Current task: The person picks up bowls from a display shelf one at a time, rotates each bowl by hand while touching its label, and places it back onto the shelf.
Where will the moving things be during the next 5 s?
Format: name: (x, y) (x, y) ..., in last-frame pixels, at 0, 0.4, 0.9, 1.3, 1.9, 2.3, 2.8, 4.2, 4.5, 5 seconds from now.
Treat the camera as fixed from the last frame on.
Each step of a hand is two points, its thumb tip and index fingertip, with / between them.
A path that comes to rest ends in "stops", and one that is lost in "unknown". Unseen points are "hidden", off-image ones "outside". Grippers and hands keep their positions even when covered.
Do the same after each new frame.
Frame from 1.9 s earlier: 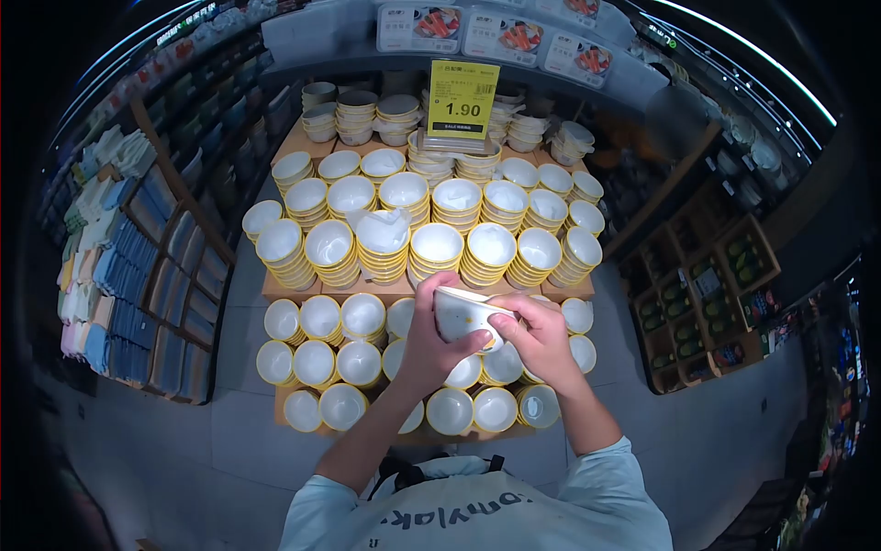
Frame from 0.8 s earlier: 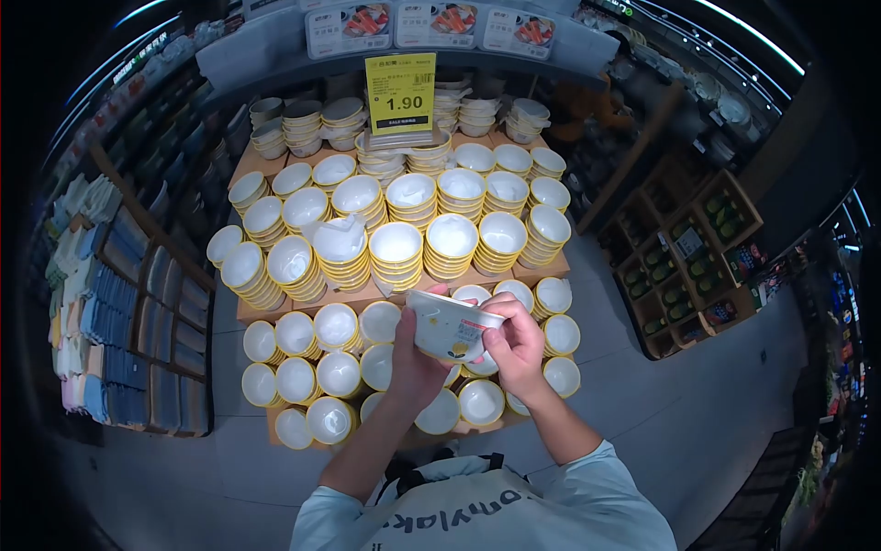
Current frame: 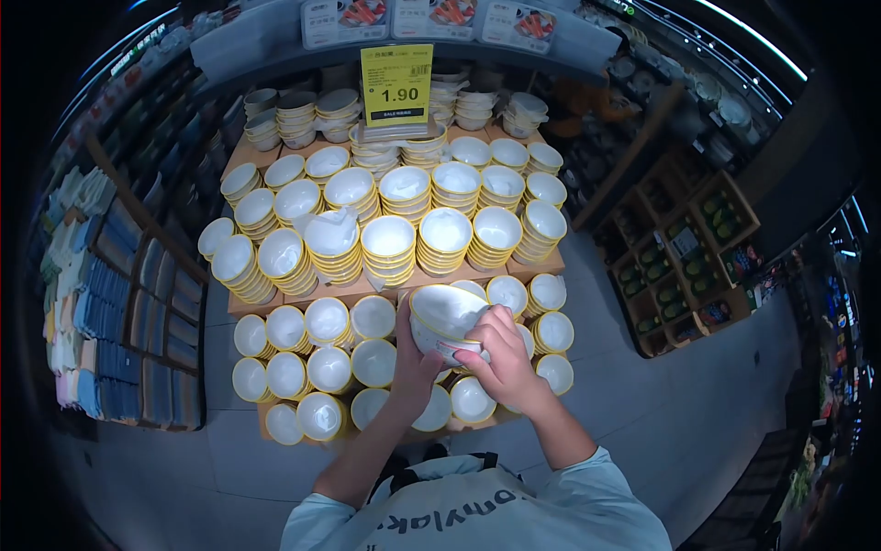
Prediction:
white bowl with yellow rim: (449, 322) (470, 361) (481, 371) (479, 370) (422, 383) (333, 391) (275, 355) (275, 248) stops
left hand: (415, 338)/(416, 298) (451, 383)/(440, 332) (462, 395)/(459, 351) (464, 389)/(455, 350) (415, 404)/(396, 366) (299, 408)/(311, 373) (237, 378)/(258, 358) (227, 400)/(236, 392) (230, 400)/(236, 393) (240, 406)/(237, 398)
right hand: (455, 358)/(469, 344) (474, 403)/(478, 324) (495, 419)/(481, 336) (486, 414)/(477, 346) (420, 422)/(412, 360) (327, 441)/(311, 358) (260, 396)/(246, 332) (258, 276)/(263, 228) (258, 279)/(262, 232) (260, 377)/(258, 351)

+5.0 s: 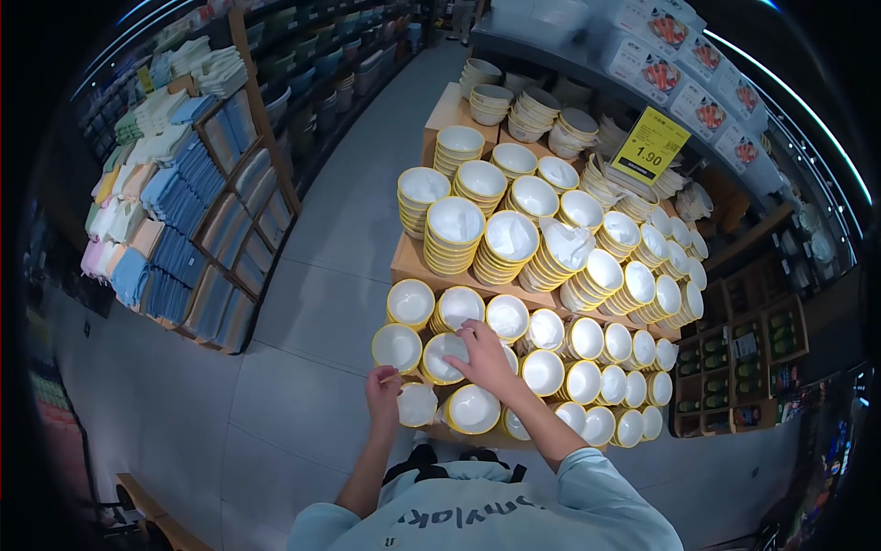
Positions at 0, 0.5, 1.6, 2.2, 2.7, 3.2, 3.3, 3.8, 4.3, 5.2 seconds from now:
white bowl with yellow rim: (443, 358) (444, 357) (490, 358) (603, 370) (649, 397) (661, 409) (663, 411) (662, 416) (654, 417) (652, 424)
left hand: (395, 379)/(391, 368) (418, 390)/(413, 380) (504, 389)/(489, 314) (622, 380)/(607, 324) (656, 367)/(660, 358) (667, 381)/(680, 377) (671, 384)/(682, 379) (672, 391)/(682, 386) (660, 384)/(676, 393) (661, 392)/(675, 399)
right hand: (449, 359)/(458, 331) (430, 384)/(450, 353) (508, 371)/(504, 358) (617, 385)/(627, 388) (673, 421)/(684, 407) (688, 428)/(698, 415) (693, 424)/(699, 418) (704, 429)/(694, 435) (692, 433)/(685, 422) (690, 439)/(681, 439)

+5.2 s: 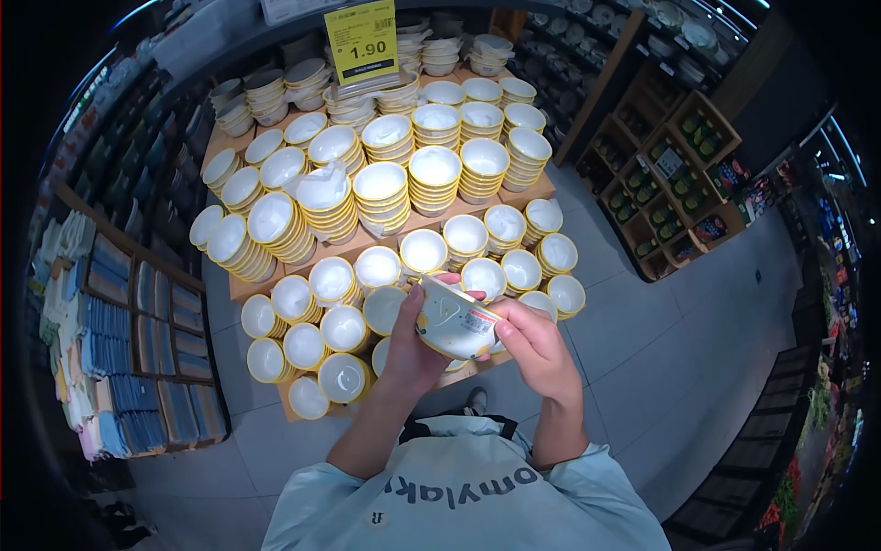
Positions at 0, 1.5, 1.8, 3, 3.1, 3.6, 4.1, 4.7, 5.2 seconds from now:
white bowl with yellow rim: (456, 320) (452, 330) (441, 329) (386, 367) (383, 372) (364, 370) (327, 369) (285, 346) (292, 345)
left hand: (406, 284)/(460, 276) (399, 299)/(446, 282) (392, 298)/(439, 280) (365, 371)/(378, 339) (361, 373)/(376, 343) (347, 379)/(347, 363) (311, 376)/(308, 359) (259, 399)/(256, 390) (258, 402)/(254, 390)
right hand: (493, 324)/(484, 329) (455, 360)/(474, 340) (472, 335)/(467, 332) (374, 409)/(386, 335) (372, 412)/(380, 340) (364, 406)/(348, 343) (326, 399)/(305, 341) (281, 370)/(278, 326) (286, 367)/(287, 326)

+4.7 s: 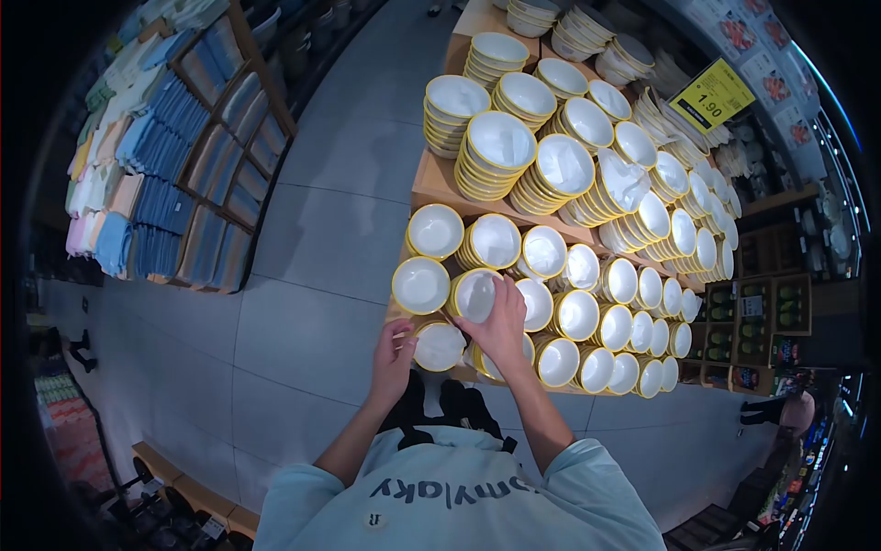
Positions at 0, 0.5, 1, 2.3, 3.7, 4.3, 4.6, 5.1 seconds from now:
white bowl with yellow rim: (577, 314) (577, 314) (577, 314) (577, 313) (704, 360) (704, 373) stops
left hand: (413, 340)/(408, 323) (402, 339)/(401, 320) (405, 338)/(403, 322) (527, 361)/(526, 346) (724, 375)/(713, 338) (725, 389)/(711, 349) stops
right hand: (460, 321)/(495, 276) (459, 316)/(496, 278) (458, 317)/(494, 278) (559, 331)/(597, 296) (725, 373)/(723, 379) (731, 385)/(722, 391) (729, 391)/(724, 393) (721, 389)/(723, 393)

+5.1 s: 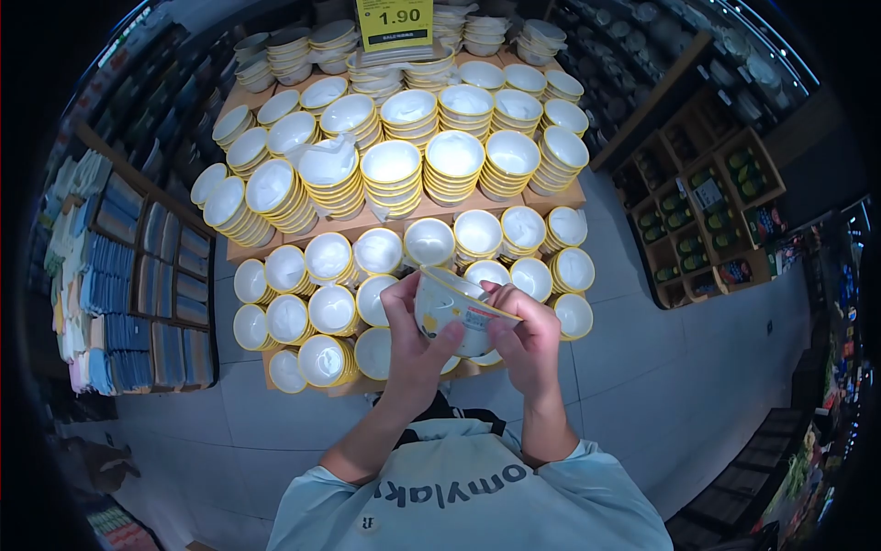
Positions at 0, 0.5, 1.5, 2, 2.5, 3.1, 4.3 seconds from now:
white bowl with yellow rim: (458, 311) (464, 319) (474, 325) (462, 321) (388, 304) (326, 316) (529, 326)
left hand: (456, 321)/(421, 276) (467, 330)/(424, 280) (477, 339)/(433, 285) (466, 338)/(427, 287) (396, 327)/(370, 276) (321, 334)/(311, 290) (523, 340)/(509, 308)
right hand: (483, 322)/(494, 327) (488, 328)/(500, 331) (497, 337)/(509, 337) (486, 337)/(499, 335) (396, 346)/(402, 341) (333, 356)/(337, 349) (523, 363)/(532, 299)

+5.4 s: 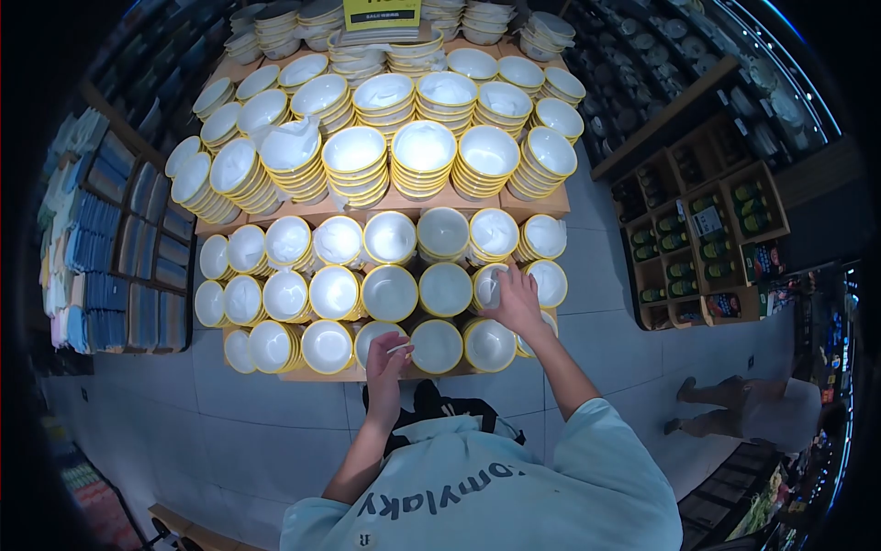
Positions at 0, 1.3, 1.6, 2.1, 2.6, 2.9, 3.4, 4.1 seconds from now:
white bowl with yellow rim: (445, 289) (444, 287) (444, 287) (433, 294) (433, 276) (428, 282) (424, 287) (418, 300)
left hand: (400, 350)/(398, 334) (411, 356)/(412, 346) (391, 358)/(395, 350) (408, 333)/(381, 297) (361, 276)/(411, 240) (409, 292)/(388, 231) (362, 265)/(396, 229) (399, 297)/(387, 266)
right hand: (485, 314)/(500, 272) (435, 315)/(440, 301) (436, 318)/(438, 316) (432, 317)/(438, 315) (479, 296)/(463, 290) (434, 301)/(449, 295) (445, 298)/(454, 293) (423, 307)/(440, 302)

